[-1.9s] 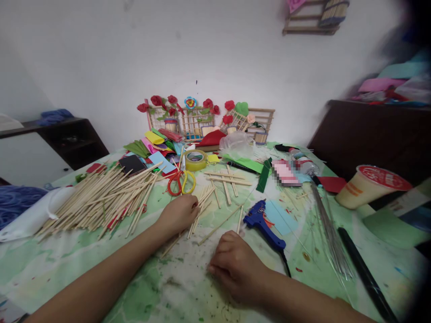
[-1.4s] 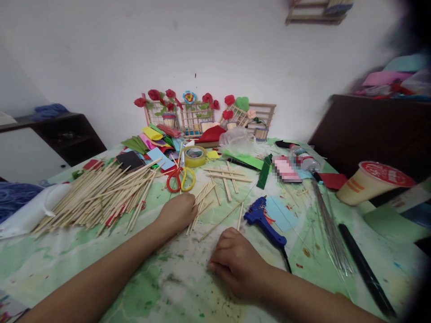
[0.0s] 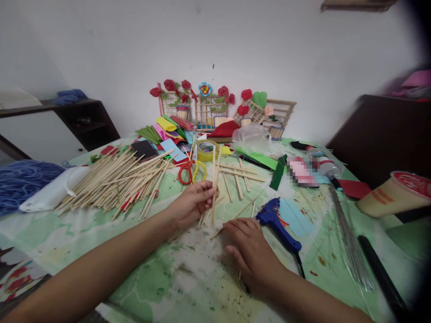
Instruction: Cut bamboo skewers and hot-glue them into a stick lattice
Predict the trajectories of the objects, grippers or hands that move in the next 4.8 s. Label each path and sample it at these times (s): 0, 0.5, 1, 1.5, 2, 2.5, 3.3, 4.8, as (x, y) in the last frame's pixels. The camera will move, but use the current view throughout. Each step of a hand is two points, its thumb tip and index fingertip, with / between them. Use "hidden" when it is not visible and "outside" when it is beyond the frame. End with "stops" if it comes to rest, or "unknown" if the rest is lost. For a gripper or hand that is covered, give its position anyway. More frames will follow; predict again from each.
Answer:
pair of bamboo skewers: (215, 186) (226, 208) (221, 215) (222, 212) (221, 216) (221, 214) (222, 211) (224, 206)
left hand: (219, 193)/(217, 192) (226, 201)/(229, 206) (218, 189)/(219, 191) (223, 196)/(224, 198) (223, 195)/(223, 200) (221, 195)/(221, 200) (221, 196)/(223, 197) (228, 201)/(230, 205)
right hand: (228, 248)/(222, 231) (232, 240)/(241, 253) (226, 248)/(237, 259) (226, 248)/(237, 258) (226, 255)/(233, 259) (227, 252)/(235, 260) (228, 246)/(238, 259) (230, 246)/(236, 256)

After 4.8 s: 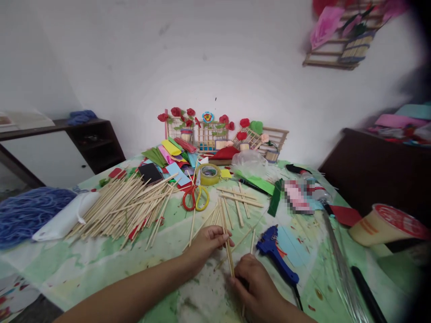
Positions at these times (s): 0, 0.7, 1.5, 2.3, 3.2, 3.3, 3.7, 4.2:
blue hot glue gun: (274, 251) (274, 251) (271, 246) (280, 255) (281, 257) (281, 257) (279, 256) hidden
pair of bamboo skewers: (227, 239) (225, 242) (225, 238) (235, 256) stops
left hand: (230, 234)/(232, 237) (228, 233)/(229, 237) (231, 227)/(231, 231) (241, 252)/(240, 257) stops
right hand: (233, 279)/(239, 290) (225, 284)/(231, 289) (271, 258)/(275, 249) (284, 273)/(273, 255) (285, 275)/(274, 259) (285, 274)/(273, 258) (284, 273)/(272, 256) unknown

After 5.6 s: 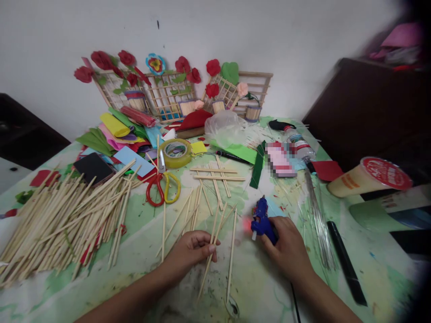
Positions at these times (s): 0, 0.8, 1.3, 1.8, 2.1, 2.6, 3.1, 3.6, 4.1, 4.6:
blue hot glue gun: (263, 223) (235, 307) (228, 300) (229, 290) (228, 289) (228, 296) (227, 299) (227, 302) (232, 296) (260, 224)
pair of bamboo skewers: (212, 249) (190, 230) (191, 226) (195, 231) (195, 231) (194, 230) (192, 228) (190, 224) stops
left hand: (216, 246)/(217, 246) (192, 220)/(195, 220) (195, 223)/(198, 223) (199, 227)/(201, 224) (199, 228)/(201, 225) (198, 226)/(200, 224) (196, 223)/(198, 223) (194, 221)/(197, 220) (189, 218)/(192, 217) (192, 218)/(195, 214)
right hand: (261, 233)/(264, 225) outside/(240, 321) outside outside/(236, 315) (234, 322)/(237, 315) outside/(237, 321) outside outside (239, 321)/(240, 306) (257, 232)/(270, 227)

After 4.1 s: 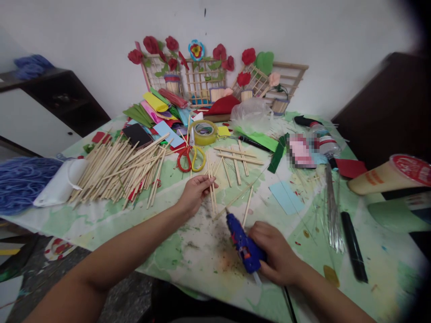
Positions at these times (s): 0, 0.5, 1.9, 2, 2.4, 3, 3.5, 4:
blue hot glue gun: (244, 244) (274, 200) (269, 200) stops
pair of bamboo skewers: (211, 186) (214, 185) (248, 157) (247, 157) (247, 159) (247, 160) (245, 162) (242, 163)
left hand: (215, 180)/(216, 181) (219, 178)/(220, 178) (250, 154)/(251, 156) (250, 154)/(251, 156) (251, 155)/(253, 158) (251, 156)/(252, 159) (250, 157)/(250, 161) (246, 157)/(244, 160)
right hand: (251, 256)/(251, 250) (271, 205)/(283, 205) (246, 167)/(250, 175) (245, 167)/(249, 175) (244, 169)/(250, 176) (243, 170)/(250, 177) (242, 171)/(250, 178) (239, 171)/(243, 178)

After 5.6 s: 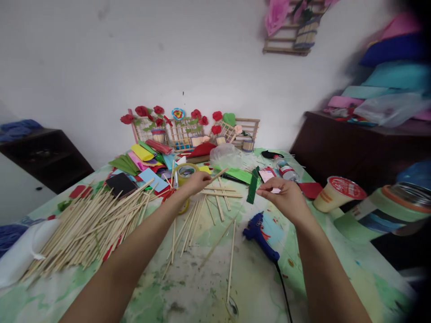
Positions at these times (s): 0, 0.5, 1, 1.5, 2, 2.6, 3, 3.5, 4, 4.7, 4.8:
pair of bamboo skewers: (210, 180) (218, 184) (224, 187) (221, 188) stops
pair of bamboo skewers: hidden hidden hidden hidden hidden (187, 223) (186, 212) (206, 210) (205, 209) (199, 206) (200, 206)
right hand: (258, 190)/(260, 192) (268, 184)/(267, 187) (250, 192)/(249, 196) (218, 219)/(216, 223) (215, 223)/(214, 225) (216, 221)/(215, 225) (216, 220)/(215, 223) (218, 214)/(217, 217) (219, 214)/(218, 216) (211, 225)/(214, 233) (211, 226)/(214, 234)

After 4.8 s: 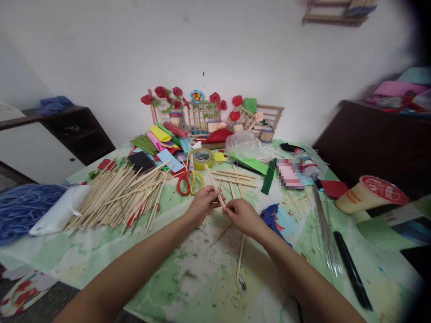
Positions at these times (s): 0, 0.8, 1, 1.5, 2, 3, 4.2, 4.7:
pair of bamboo skewers: (215, 188) (226, 207) (227, 208) (228, 209) (233, 213) (237, 227) (239, 224) (238, 224)
left hand: (221, 190)/(219, 193) (231, 206)/(231, 205) (232, 207)/(232, 207) (234, 209)/(233, 209) (239, 220)/(238, 220) (243, 227)/(244, 228) stops
right hand: (225, 209)/(227, 217) (263, 222)/(277, 222) (265, 228)/(277, 228) (273, 223)/(276, 223) (272, 236)/(265, 228) (271, 234)/(266, 233) (273, 230)/(269, 233) (271, 229)/(269, 236)

